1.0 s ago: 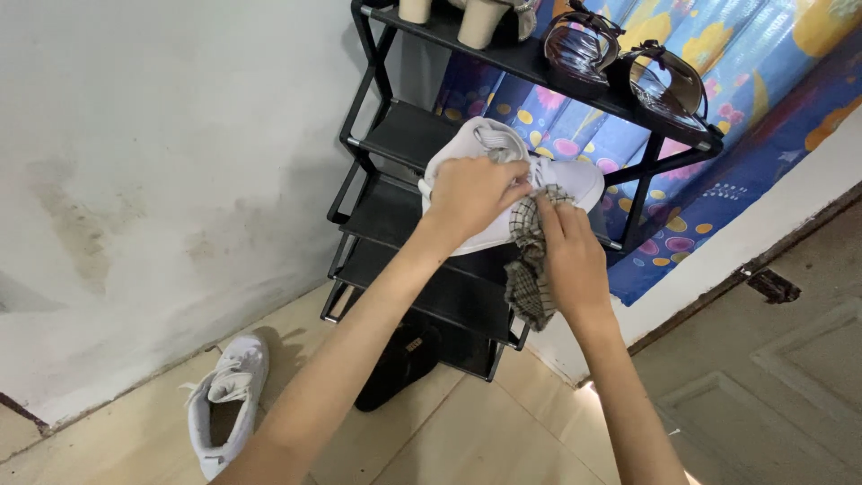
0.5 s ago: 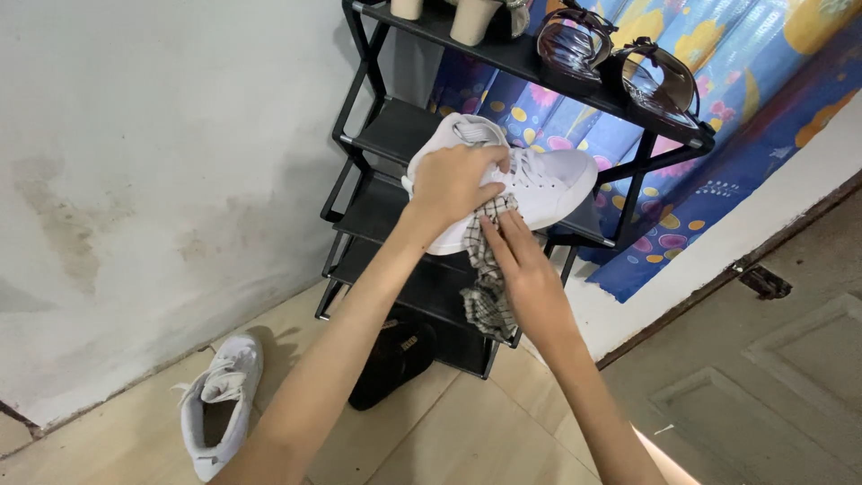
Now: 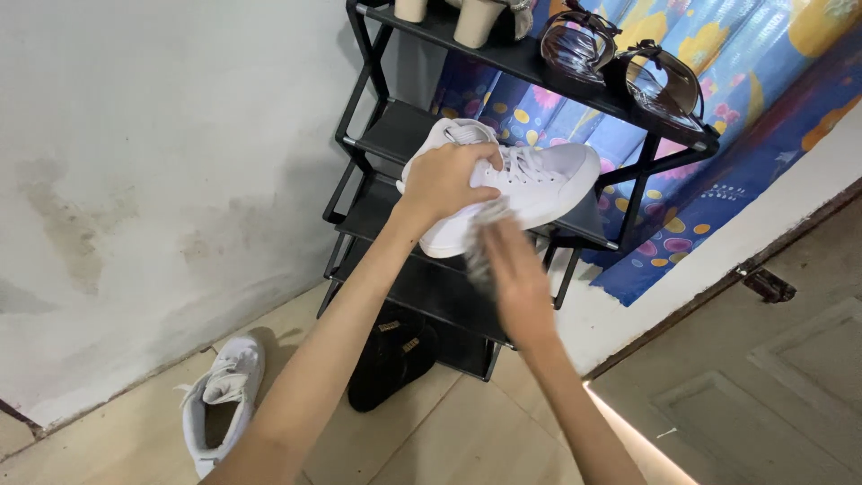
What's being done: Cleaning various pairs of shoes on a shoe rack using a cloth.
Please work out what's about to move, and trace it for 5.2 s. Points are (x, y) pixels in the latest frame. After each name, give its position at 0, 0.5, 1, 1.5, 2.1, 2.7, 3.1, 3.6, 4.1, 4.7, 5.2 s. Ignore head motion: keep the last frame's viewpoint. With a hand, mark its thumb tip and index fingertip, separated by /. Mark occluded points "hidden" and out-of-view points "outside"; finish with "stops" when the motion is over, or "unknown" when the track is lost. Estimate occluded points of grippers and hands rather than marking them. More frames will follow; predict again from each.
checkered cloth: (486, 245) (512, 229) (533, 205) (492, 243) (451, 263) (451, 261) (452, 260) (526, 225) (522, 234) (500, 246) (484, 245)
right hand: (500, 262)/(488, 228) (516, 241)/(512, 205) (546, 213)/(540, 177) (506, 250)/(494, 210) (464, 276)/(450, 239) (463, 276)/(449, 242) (469, 277)/(453, 239) (541, 226)/(535, 199) (540, 234)/(533, 202) (519, 244)/(506, 210) (498, 251)/(486, 217)

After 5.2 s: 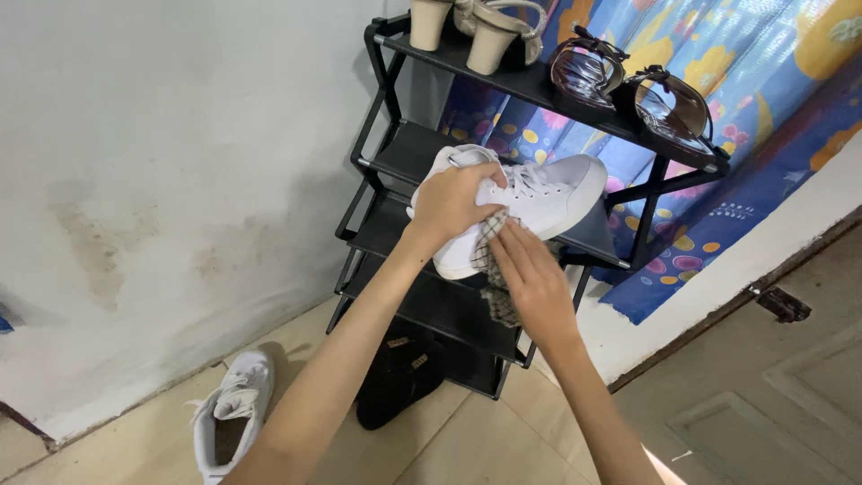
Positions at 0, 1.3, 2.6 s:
right hand: (507, 269)/(496, 235) (523, 256)/(512, 227) (507, 272)/(488, 238)

